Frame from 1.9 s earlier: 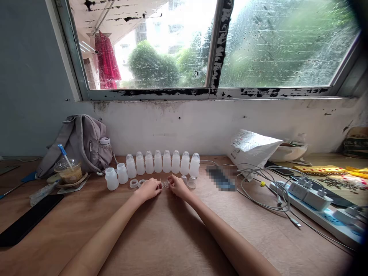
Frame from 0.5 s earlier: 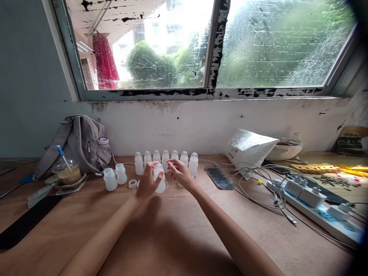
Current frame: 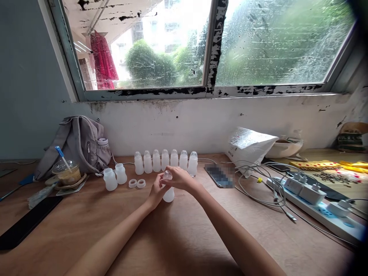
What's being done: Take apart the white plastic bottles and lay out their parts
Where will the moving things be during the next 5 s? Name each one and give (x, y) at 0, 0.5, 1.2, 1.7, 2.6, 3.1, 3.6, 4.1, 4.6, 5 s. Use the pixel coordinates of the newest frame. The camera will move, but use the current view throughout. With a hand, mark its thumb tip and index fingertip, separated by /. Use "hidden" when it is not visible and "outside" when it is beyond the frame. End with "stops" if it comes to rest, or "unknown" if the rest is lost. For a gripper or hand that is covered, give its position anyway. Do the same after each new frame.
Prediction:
white plastic bottle: (168, 192) (166, 191) (166, 192) (167, 193) (167, 192) (167, 192) (167, 192) (164, 195) (159, 191) (160, 191)
clear bottle cap: (168, 175) (166, 175) (167, 175) (168, 176) (174, 174) (178, 179) stops
white screw ring: (168, 180) (166, 180) (167, 181) (167, 181) (167, 181) (167, 181) (166, 181) (167, 177) (165, 173) (167, 173)
clear silicone nipple: hidden hidden hidden hidden (167, 176) (167, 175) (167, 173) (167, 170) (167, 167) (170, 167)
left hand: (172, 183)/(167, 175) (171, 186)/(169, 180) (172, 186)/(168, 183) (172, 187)/(170, 182) (173, 188)/(169, 184) (173, 188)/(169, 183) (171, 183)/(172, 179) (167, 181)/(173, 184) (154, 170)/(171, 182) (158, 170)/(173, 181)
right hand: (161, 181)/(167, 177) (162, 179)/(164, 175) (161, 180)/(163, 175) (162, 179)/(164, 176) (172, 178)/(172, 171) (177, 183)/(176, 176) (163, 173)/(169, 175) (159, 175)/(165, 180) (172, 162)/(173, 166) (172, 163)/(170, 165)

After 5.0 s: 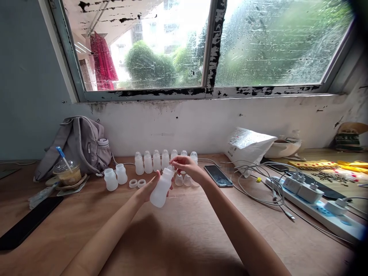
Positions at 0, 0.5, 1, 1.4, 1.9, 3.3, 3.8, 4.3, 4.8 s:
white plastic bottle: (161, 191) (139, 167) (130, 169) stops
white screw ring: (168, 173) (172, 169) (164, 195) (164, 195) (163, 176) (150, 182) stops
clear silicone nipple: (171, 167) (174, 164) (165, 190) (165, 189) (164, 174) (170, 182) stops
left hand: (159, 170)/(173, 181) (144, 163)/(141, 158) (133, 163)/(130, 160) (132, 164)/(130, 157) (168, 182)/(167, 174) (150, 185)/(152, 178) (149, 188)/(151, 180) (150, 184)/(150, 176) (140, 165)/(137, 153)
right hand: (173, 163)/(171, 165) (175, 163)/(173, 163) (167, 188)/(162, 191) (165, 195)/(164, 190) (169, 177)/(167, 176) (174, 181)/(171, 180) (176, 182)/(171, 180) (174, 182)/(170, 181) (173, 179)/(169, 176)

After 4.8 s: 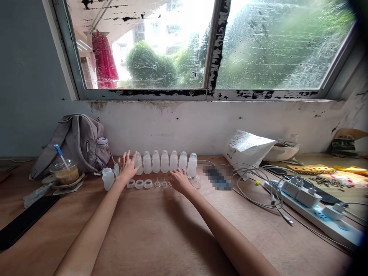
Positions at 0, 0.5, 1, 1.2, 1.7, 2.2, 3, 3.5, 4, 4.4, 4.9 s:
white plastic bottle: (139, 165) (142, 164) (168, 189) (168, 190) (171, 186) (170, 194) (173, 198) (179, 205) (178, 210) (175, 207) (176, 207)
clear bottle cap: (137, 156) (151, 164) (167, 175) (170, 173) (173, 173) (178, 165) (197, 183) (198, 186) (200, 189) stops
white screw ring: (138, 159) hidden hidden hidden hidden (175, 178) (176, 182) (185, 188) (189, 193) stops
clear silicone nipple: hidden hidden hidden hidden hidden hidden (178, 176) (187, 182) (193, 188) (191, 185) (194, 187)
left hand: (139, 165)/(136, 153) (144, 163)/(139, 155) (173, 187)/(169, 174) (175, 193)/(175, 181) (179, 195)/(180, 180) (175, 196)/(180, 195) (177, 195)/(182, 195) (188, 205)/(187, 202) (180, 204)/(189, 212) (178, 204)/(186, 210) (180, 193)/(188, 205)
right hand: (172, 180)/(168, 177) (171, 168)/(167, 165) (163, 173)/(164, 171) (166, 170)/(166, 168) (168, 169)/(169, 165) (178, 158)/(179, 157) (196, 188)/(199, 182) (195, 184)/(193, 182) (190, 189)/(187, 190) (199, 183)/(195, 188) (197, 184)/(195, 183)

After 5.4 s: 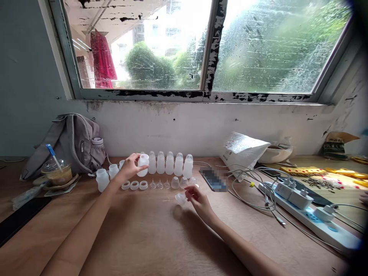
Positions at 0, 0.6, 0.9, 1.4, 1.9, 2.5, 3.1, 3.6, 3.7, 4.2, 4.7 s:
white plastic bottle: (143, 165) (133, 166) stops
white plastic bottle: (143, 165) (143, 165) (143, 165) (143, 165) (143, 165) (143, 165) (143, 165) (143, 165) (143, 165) (143, 165) (143, 199)
white screw ring: (181, 199) (178, 204) (178, 204) (171, 203) (139, 207) (122, 199) (120, 194) hidden hidden hidden (121, 194)
clear silicone nipple: (185, 196) (180, 200) (179, 200) (174, 200) (141, 207) (153, 193) stops
left hand: (148, 166)/(145, 157) (137, 164)/(133, 157) (137, 166)/(133, 160) (150, 191)/(151, 181) (143, 210)/(143, 204) (127, 199)/(127, 194) (125, 195)/(124, 189) (131, 188)/(131, 182) (134, 181)/(134, 174) (149, 161)/(146, 157) (149, 196)/(151, 186)
right hand: (186, 192)/(186, 191) (179, 201)/(178, 198) (178, 202)/(176, 198) (173, 201)/(174, 199) (144, 202)/(141, 205) (156, 196)/(153, 190) (157, 193)/(157, 194) (158, 198)/(155, 197) (162, 201)/(159, 200) (172, 201)/(168, 200) (174, 198)/(169, 197)

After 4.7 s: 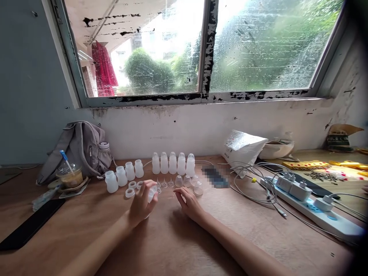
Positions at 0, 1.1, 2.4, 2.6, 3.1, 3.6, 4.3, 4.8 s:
white plastic bottle: (149, 196) (157, 207) (140, 209) (142, 207) (147, 205) (159, 210) stops
clear bottle cap: hidden (168, 205) (190, 184) (189, 186) stops
white screw ring: hidden (163, 205) (149, 194) (148, 191) (151, 191) (166, 207) stops
clear silicone nipple: hidden hidden (153, 188) (152, 185) (154, 184) (172, 206) stops
left hand: (155, 193)/(156, 183) (163, 213)/(163, 201) (149, 191)/(152, 197) (149, 189)/(152, 193) (159, 201)/(154, 194) (161, 211)/(162, 201) (160, 217)/(162, 206) (157, 215)/(160, 203)
right hand: (178, 194)/(174, 194) (169, 209)/(164, 198) (189, 183)/(187, 174) (189, 187)/(188, 178) (188, 187)/(188, 180) (165, 208)/(165, 207) (169, 216)/(161, 207) (171, 201)/(174, 205)

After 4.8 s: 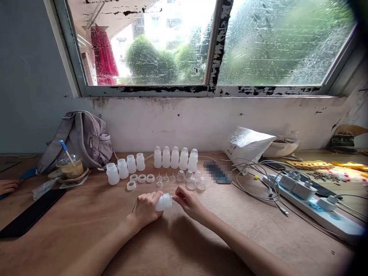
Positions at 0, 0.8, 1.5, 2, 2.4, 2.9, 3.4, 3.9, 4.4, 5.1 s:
white plastic bottle: (159, 204) (153, 190) (150, 169) (151, 160) stops
white screw ring: (167, 201) (180, 196) (180, 199) (179, 199) (179, 199) (175, 197) (161, 202) (158, 198) (144, 188) (141, 185)
clear silicone nipple: (173, 199) (182, 192) (181, 196) (180, 196) (180, 196) (178, 195) (163, 201) (161, 198) (168, 193) (168, 185)
left hand: (160, 208)/(163, 197) (157, 188)/(152, 177) (152, 169)/(150, 160) (153, 159)/(152, 154) (151, 159)/(151, 153) (159, 166)/(158, 159) (163, 207)/(166, 195) (160, 203)/(163, 192) (146, 191)/(144, 190) (142, 187)/(142, 184)
right hand: (174, 195)/(178, 199) (187, 190)/(181, 192) (185, 195)/(179, 194) (185, 196)/(178, 193) (185, 198)/(178, 192) (178, 195)/(178, 195) (168, 200)/(165, 202) (167, 200)/(161, 196) (172, 193)/(168, 185) (169, 195)/(166, 189)

